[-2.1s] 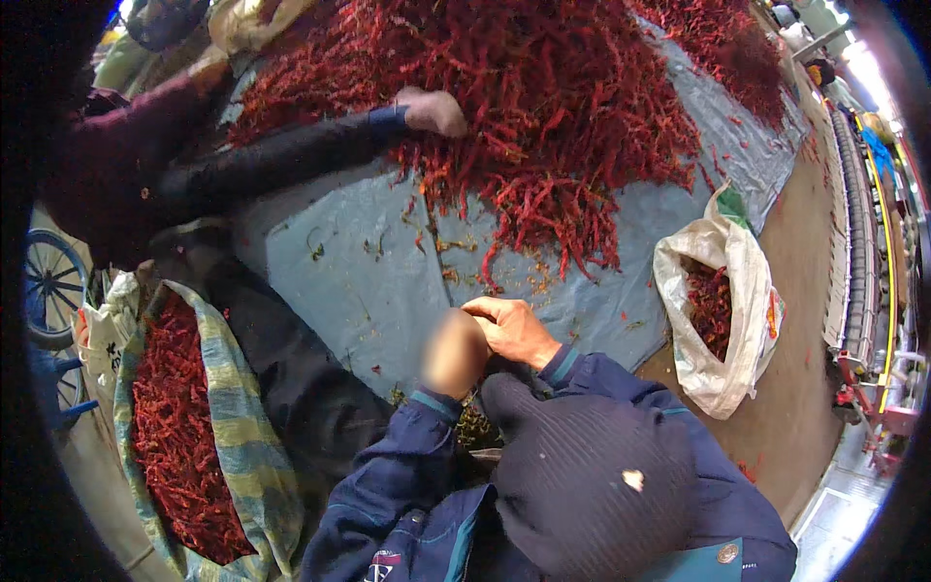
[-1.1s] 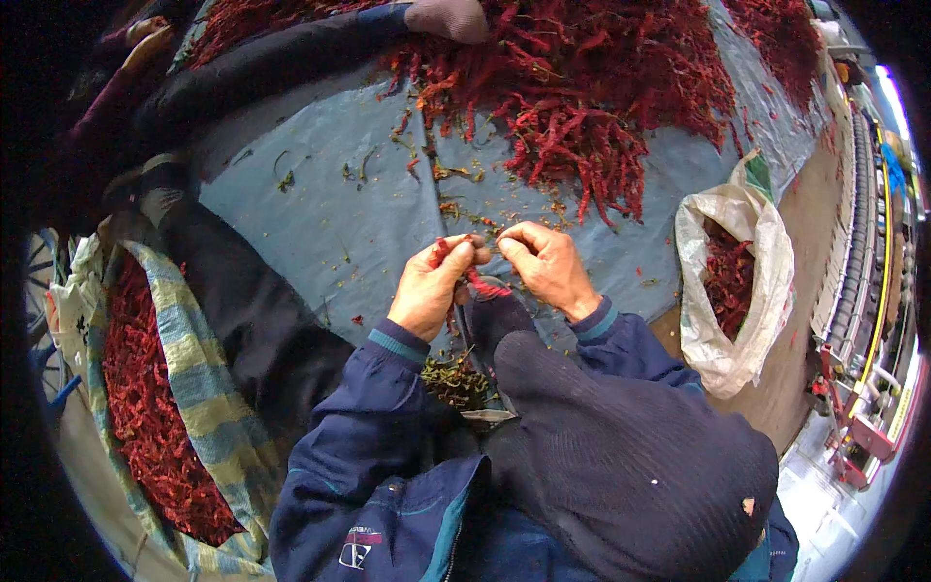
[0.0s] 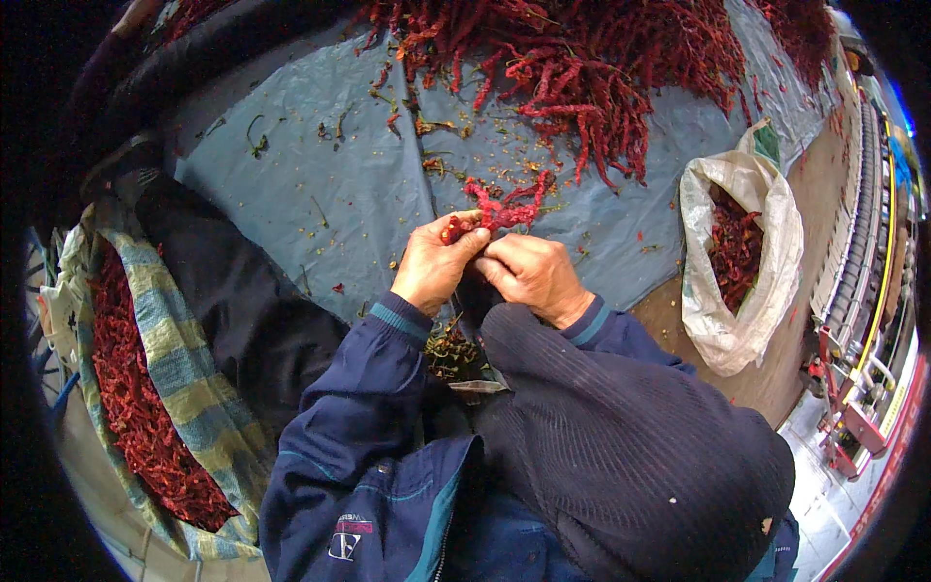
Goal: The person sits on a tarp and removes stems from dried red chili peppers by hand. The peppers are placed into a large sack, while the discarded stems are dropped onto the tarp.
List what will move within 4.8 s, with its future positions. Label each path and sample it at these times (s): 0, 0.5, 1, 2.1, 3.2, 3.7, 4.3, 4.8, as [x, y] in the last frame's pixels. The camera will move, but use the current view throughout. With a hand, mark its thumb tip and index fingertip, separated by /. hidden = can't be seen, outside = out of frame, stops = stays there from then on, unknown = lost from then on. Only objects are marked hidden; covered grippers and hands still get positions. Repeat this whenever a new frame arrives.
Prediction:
bunch of dried red chilies: [460, 231] [454, 242] [457, 245] [453, 258] [422, 251] [465, 245] [446, 245] [422, 232]
small cluster of red chilies: [515, 196] [515, 196] [515, 196] [515, 196] [515, 196] [515, 196] [531, 179] [463, 231]
left hand: [479, 226]/[486, 217] [461, 246]/[466, 243] [472, 254]/[479, 233] [481, 256]/[484, 259] [434, 237]/[438, 240] [489, 231]/[494, 226] [463, 230]/[466, 239] [443, 213]/[451, 217]
right hand: [485, 261]/[495, 255] [523, 204]/[514, 208] [507, 224]/[502, 217] [529, 228]/[516, 239] [550, 214]/[556, 215] [526, 240]/[531, 234] [540, 183]/[544, 173] [489, 179]/[487, 170]

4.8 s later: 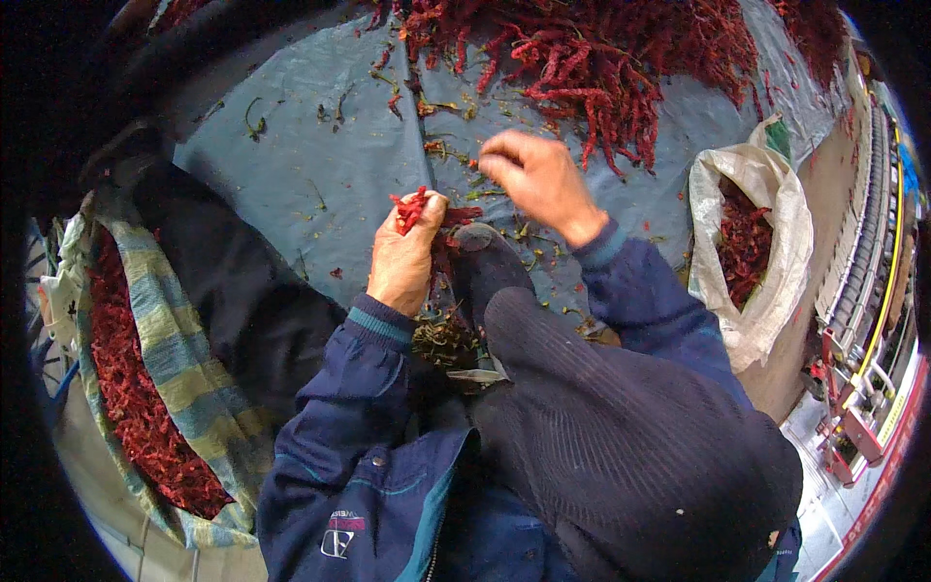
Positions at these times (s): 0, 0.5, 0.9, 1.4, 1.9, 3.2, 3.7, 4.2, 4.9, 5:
bunch of dried red chilies: [419, 218] [412, 224] [458, 237] [424, 244] [383, 237] [473, 225] [472, 231] [428, 215] [493, 212] [496, 216]
long dried red chili: hidden [493, 91] [467, 231] [457, 262] hidden hidden hidden hidden hidden hidden
left hand: [440, 198]/[449, 202] [433, 209]/[437, 209] [466, 231]/[470, 206] [430, 209]/[441, 216] [406, 216]/[399, 244] [490, 210]/[496, 203] [502, 234]/[497, 231] [455, 205]/[457, 215] [511, 204]/[513, 195] [512, 207]/[514, 198]
right hand: [488, 163]/[487, 154] [497, 134]/[502, 134] [491, 209]/[493, 205] [524, 258]/[527, 258] [521, 192]/[526, 184] [500, 265]/[509, 261] [521, 221]/[514, 226] [532, 235]/[549, 240] [518, 256]/[525, 255] [512, 261]/[518, 256]

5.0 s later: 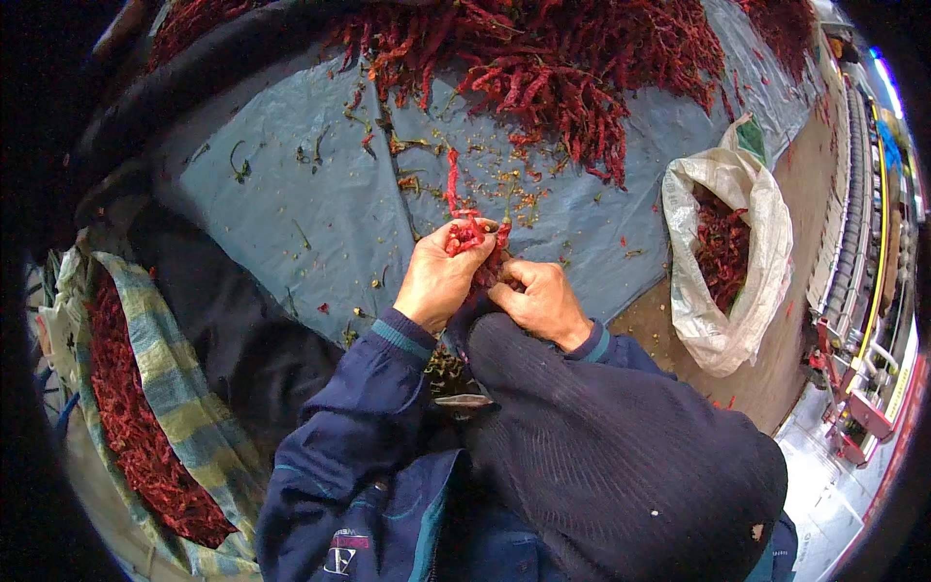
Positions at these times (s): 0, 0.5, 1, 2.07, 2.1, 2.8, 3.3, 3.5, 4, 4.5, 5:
bunch of dried red chilies: [474, 244] [470, 263] [455, 248] [420, 244] [422, 244] [381, 277] [138, 459] hidden hidden hidden hidden
striped woven sack of chilies: [157, 416] [157, 416] [157, 416] [157, 416] [157, 416] [157, 416] [157, 416] [182, 422] [150, 408] stops
left hand: [487, 236]/[488, 226] [498, 272]/[495, 257] [467, 266]/[475, 245] [450, 232]/[452, 221] [449, 232]/[450, 221] [353, 238]/[371, 236] [112, 462]/[101, 439] [104, 481]/[106, 460] [285, 324]/[289, 311] [415, 156]/[422, 130] [415, 202]/[420, 176]
right hand: [490, 287]/[497, 282] [506, 250]/[505, 251] [508, 261]/[506, 246] [455, 233]/[450, 217] [456, 227]/[450, 214] [493, 224]/[495, 221] [509, 242]/[511, 237] [529, 243]/[532, 240] [558, 292]/[561, 278] [500, 249]/[489, 216] [538, 225]/[539, 205]

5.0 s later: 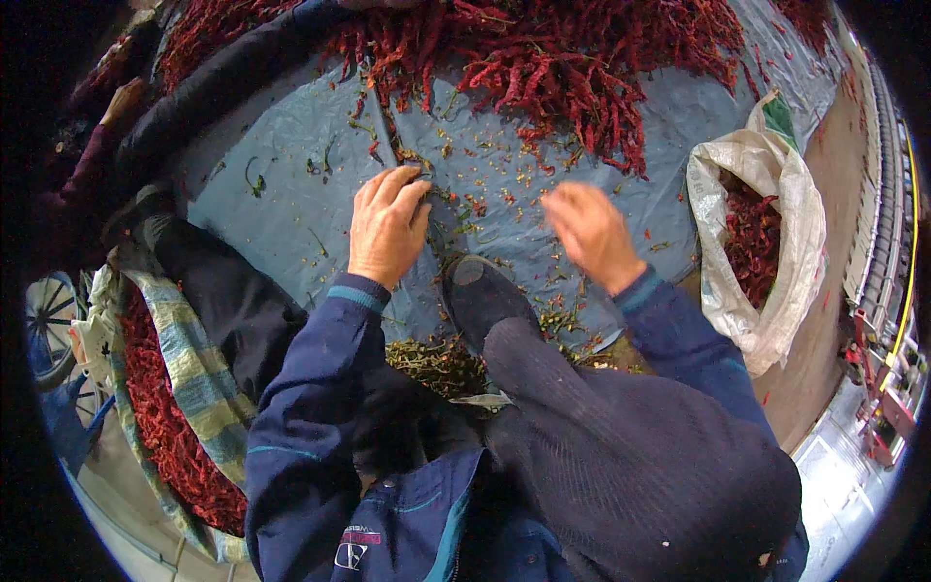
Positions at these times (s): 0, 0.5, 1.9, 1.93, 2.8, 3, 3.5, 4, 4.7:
clump of green stems and scraps: hidden hidden [471, 254] [471, 254] [471, 254] [486, 265] [525, 219] stops
left hand: [425, 206]/[427, 180] [477, 222]/[490, 216] [404, 253]/[405, 230] [408, 255]/[408, 235] [428, 236]/[427, 243] [429, 255]/[422, 259] [436, 254]/[447, 253] [438, 255]/[451, 256] [482, 256]/[493, 255]
right hand: [554, 223]/[553, 202] [534, 199]/[528, 196] [528, 234]/[519, 218] [525, 234]/[515, 219] [522, 237]/[520, 225] [507, 261]/[500, 254] [550, 231]/[556, 214] [551, 216]/[554, 207] [563, 213]/[568, 199]

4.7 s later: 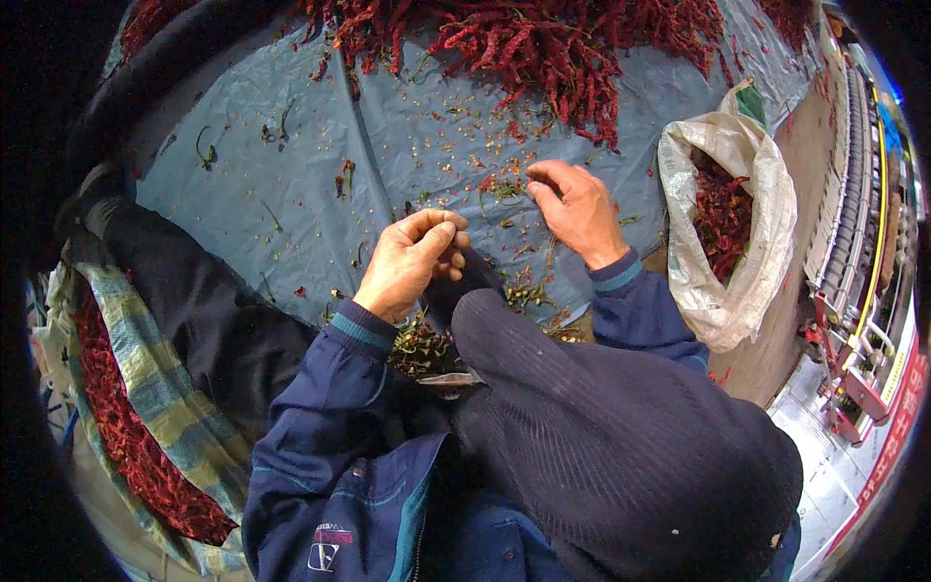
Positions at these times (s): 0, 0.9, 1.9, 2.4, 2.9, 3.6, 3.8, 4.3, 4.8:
left hand: [449, 226]/[459, 226] [432, 224]/[446, 225] [184, 406]/[202, 385] [135, 488]/[142, 457] [189, 458]/[177, 438] [388, 354]/[410, 330] [377, 355]/[381, 334] [368, 342]/[371, 316] [366, 338]/[371, 311]
right hand: [536, 182]/[541, 168] [540, 191]/[539, 183] [426, 218]/[404, 195] [507, 231]/[492, 209] [525, 238]/[512, 216] [544, 306]/[528, 297] [553, 292]/[546, 287] [532, 215]/[518, 202] [597, 287]/[599, 268]

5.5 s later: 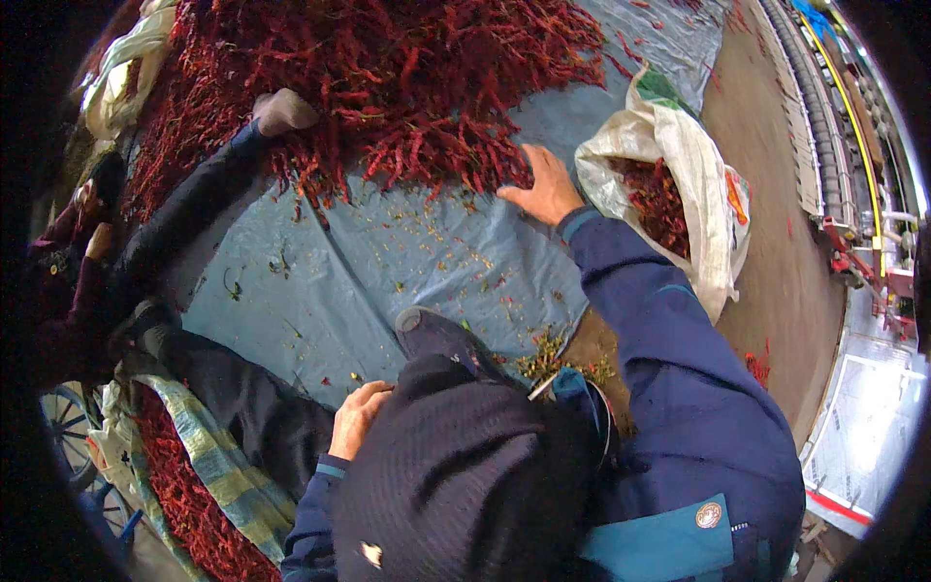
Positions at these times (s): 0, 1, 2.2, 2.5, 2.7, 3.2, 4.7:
heap of dried red chilies: [448, 153] [384, 210] stops
pair of dried red chilies: hidden [501, 264] [494, 292] [487, 290] [446, 316] [410, 339] [392, 361]
left hand: [389, 411]/[390, 395] [405, 355]/[403, 345] [403, 300]/[417, 316] [410, 295]/[427, 300] [427, 285]/[431, 272] [408, 305]/[410, 302] [372, 311]/[392, 310]
right hand: [505, 191]/[529, 143] [522, 194]/[531, 175] [469, 266]/[476, 256] [465, 257]/[470, 253] [427, 270]/[425, 272] [406, 289]/[406, 296] [416, 263]/[413, 282]

